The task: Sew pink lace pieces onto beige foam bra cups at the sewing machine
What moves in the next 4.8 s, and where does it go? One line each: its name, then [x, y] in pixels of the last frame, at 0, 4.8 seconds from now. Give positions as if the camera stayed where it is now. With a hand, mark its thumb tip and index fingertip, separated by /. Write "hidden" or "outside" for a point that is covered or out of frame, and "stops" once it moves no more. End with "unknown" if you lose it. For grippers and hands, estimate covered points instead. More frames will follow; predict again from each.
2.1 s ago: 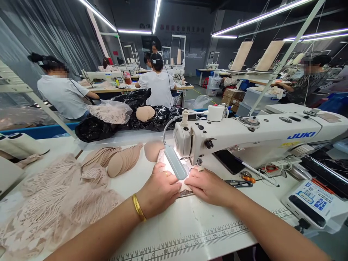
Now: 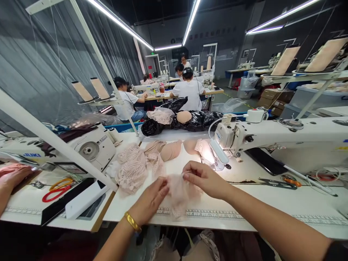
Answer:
pink lace piece: [181, 193] [214, 160]
left hand: [163, 184]/[165, 184] [219, 169]/[219, 166]
right hand: [182, 176]/[185, 178] [220, 169]/[221, 172]

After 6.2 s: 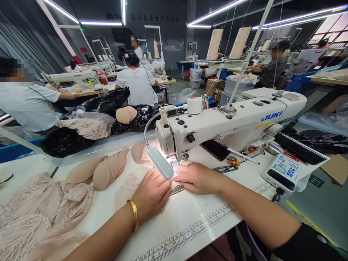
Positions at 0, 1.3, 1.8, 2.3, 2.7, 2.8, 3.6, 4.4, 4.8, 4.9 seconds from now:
beige foam bra cup with lace: [142, 153] hidden hidden [173, 217] [171, 226] [173, 223] [171, 225] [171, 199] [171, 196] [171, 195]
pink lace piece: [133, 188] hidden hidden [155, 221] [146, 224] [146, 223] [150, 222] [179, 234] [180, 229] [179, 224]
right hand: [183, 181]/[181, 185] [179, 168]/[182, 176] unknown

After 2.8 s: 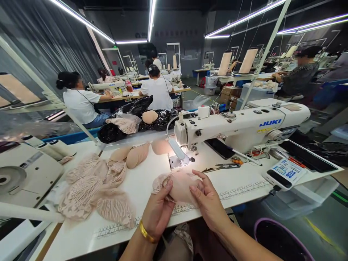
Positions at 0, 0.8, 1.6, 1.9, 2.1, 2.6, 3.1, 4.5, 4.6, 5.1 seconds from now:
beige foam bra cup with lace: [182, 186] [181, 186] [181, 177] [182, 174] [181, 174] [181, 173] [177, 165] [177, 159] stops
pink lace piece: [164, 185] [167, 184] [186, 201] [186, 198] [186, 195] [185, 192] [184, 179] [188, 165] [188, 165] [182, 168]
left hand: [172, 179]/[172, 173] [174, 174]/[176, 171] [175, 185]/[175, 189] [175, 184]/[176, 187] [176, 181]/[176, 186] [175, 180]/[175, 185] [171, 171]/[172, 176] [177, 158]/[180, 166] [177, 160]/[180, 167] [177, 176]/[186, 173]
right hand: [192, 186]/[192, 172] [190, 188]/[192, 172] [190, 164]/[188, 171] [193, 163]/[189, 170] [192, 162]/[187, 168] [192, 162]/[188, 168] [192, 165]/[187, 171] [196, 159]/[191, 160] [196, 160]/[191, 160] [190, 167]/[184, 168]

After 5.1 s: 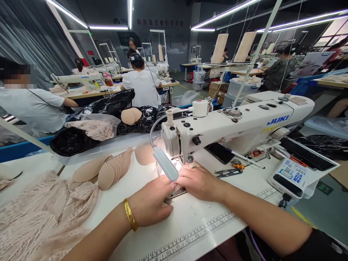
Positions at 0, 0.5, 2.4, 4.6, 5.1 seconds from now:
beige foam bra cup with lace: [167, 176] [172, 182] [174, 179] hidden [133, 153]
pink lace piece: [175, 184] [177, 187] [181, 181] hidden [135, 165]
left hand: [169, 199]/[181, 193] [166, 187]/[175, 188] [170, 185]/[178, 188] unknown
right hand: [185, 181]/[178, 183] [190, 177]/[181, 179] [192, 172]/[187, 176] [187, 177]/[186, 180] [188, 177]/[188, 182]

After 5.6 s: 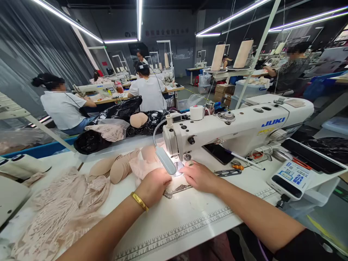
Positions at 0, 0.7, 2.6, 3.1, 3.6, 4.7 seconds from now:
pink lace piece: [107, 132] [107, 132] [107, 132] [107, 132] [90, 196] [175, 213]
left hand: [168, 178]/[168, 187] [173, 170]/[174, 174] unknown

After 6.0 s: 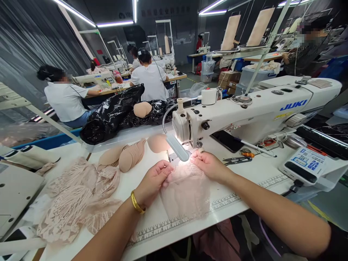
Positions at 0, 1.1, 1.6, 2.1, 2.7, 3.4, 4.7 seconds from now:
pink lace piece: [185, 190] [189, 187] [190, 187] [191, 186] [197, 188] [186, 203] [186, 201]
left hand: [174, 165]/[172, 172] [174, 176]/[173, 166] [173, 178]/[171, 166] [166, 169]/[162, 159] [186, 180]/[190, 182] [183, 178]/[181, 175] [187, 178]/[179, 187]
right hand: [191, 158]/[192, 164] [193, 156]/[197, 162] [192, 157]/[194, 162] [191, 157]/[192, 160] [192, 159]/[192, 160] [180, 178]/[186, 179] [186, 178]/[187, 178]

